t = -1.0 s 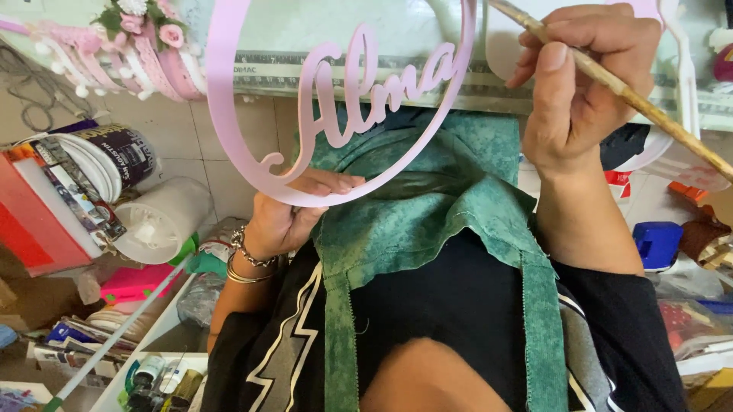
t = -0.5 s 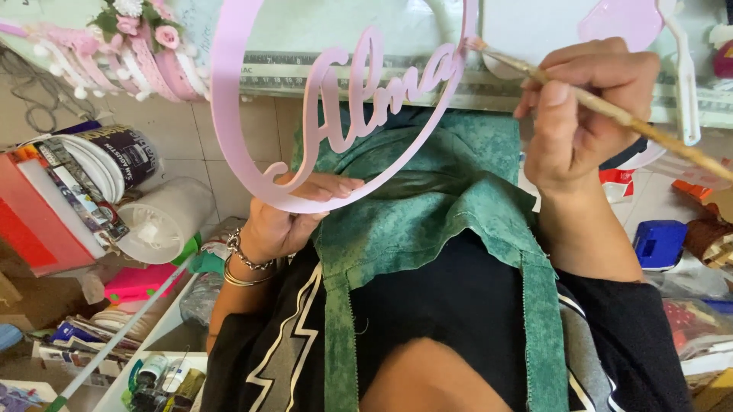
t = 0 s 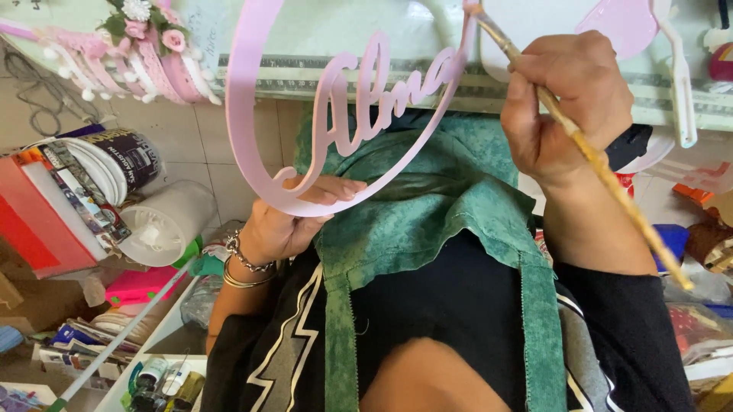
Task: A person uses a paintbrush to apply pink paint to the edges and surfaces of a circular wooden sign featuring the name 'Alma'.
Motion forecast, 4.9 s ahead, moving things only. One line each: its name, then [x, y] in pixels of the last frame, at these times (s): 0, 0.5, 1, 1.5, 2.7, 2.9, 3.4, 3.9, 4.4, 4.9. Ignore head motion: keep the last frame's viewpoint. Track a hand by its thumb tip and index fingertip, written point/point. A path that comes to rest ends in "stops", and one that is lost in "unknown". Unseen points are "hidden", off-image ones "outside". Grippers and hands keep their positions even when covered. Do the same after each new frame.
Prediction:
pink circular 'Alma' wooden sign: [349, 78] [330, 62] [354, 55] [364, 53] [367, 47] [367, 52] [366, 56] [366, 58] [369, 74] [371, 57]
wooden-handled paintbrush: [578, 140] [592, 226] outside [701, 109] [630, 131] [616, 155] [599, 188] [584, 207] [588, 190] [546, 217]
left hand: [311, 201]/[333, 201] [317, 202]/[326, 190] [316, 178]/[322, 169] [315, 172]/[324, 160] [309, 167]/[309, 156] [311, 169]/[312, 156] [309, 167]/[310, 153] [309, 168]/[310, 157] [312, 168]/[314, 154] [304, 169]/[313, 151]
right hand: [522, 73]/[509, 66] [534, 177]/[527, 178] [715, 83]/[691, 78] [681, 76]/[673, 75] [574, 75]/[572, 70] [556, 109]/[553, 109] [535, 129]/[528, 158] [516, 156]/[526, 182] [534, 150]/[528, 149] [481, 186]/[499, 210]

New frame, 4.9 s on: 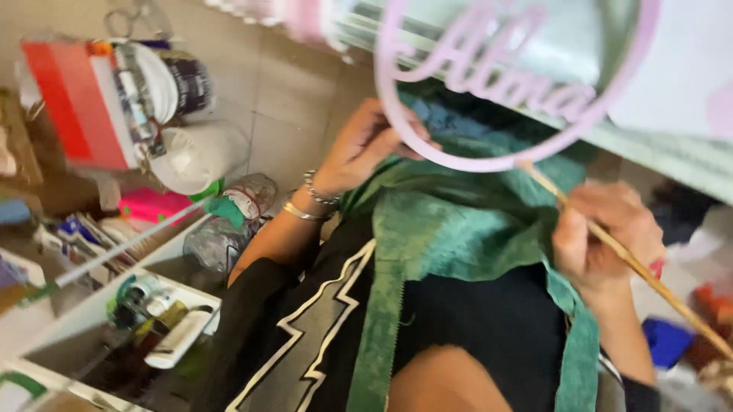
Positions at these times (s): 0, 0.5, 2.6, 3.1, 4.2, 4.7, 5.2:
pink circular 'Alma' wooden sign: [515, 40] [491, 45] [497, 52] [488, 52] [472, 46] [484, 42] [488, 28]
wooden-handled paintbrush: [628, 257] [675, 269] [649, 201] [632, 237] [468, 113] [481, 128] [618, 240]
white paint palette with pink paint: [693, 74] [693, 74] [697, 58] [673, 72] stops
left hand: [398, 132]/[413, 117] [388, 130]/[406, 109] [408, 143]/[424, 139] [413, 160]/[427, 141] [406, 161]/[427, 153] [412, 160]/[434, 154] [403, 122]/[414, 127]
right hand: [569, 206]/[571, 237] [670, 246]/[681, 230] [653, 111]/[683, 112] [631, 176]/[639, 145] [409, 90]/[440, 112] [425, 104]/[434, 100] [597, 216]/[606, 219]

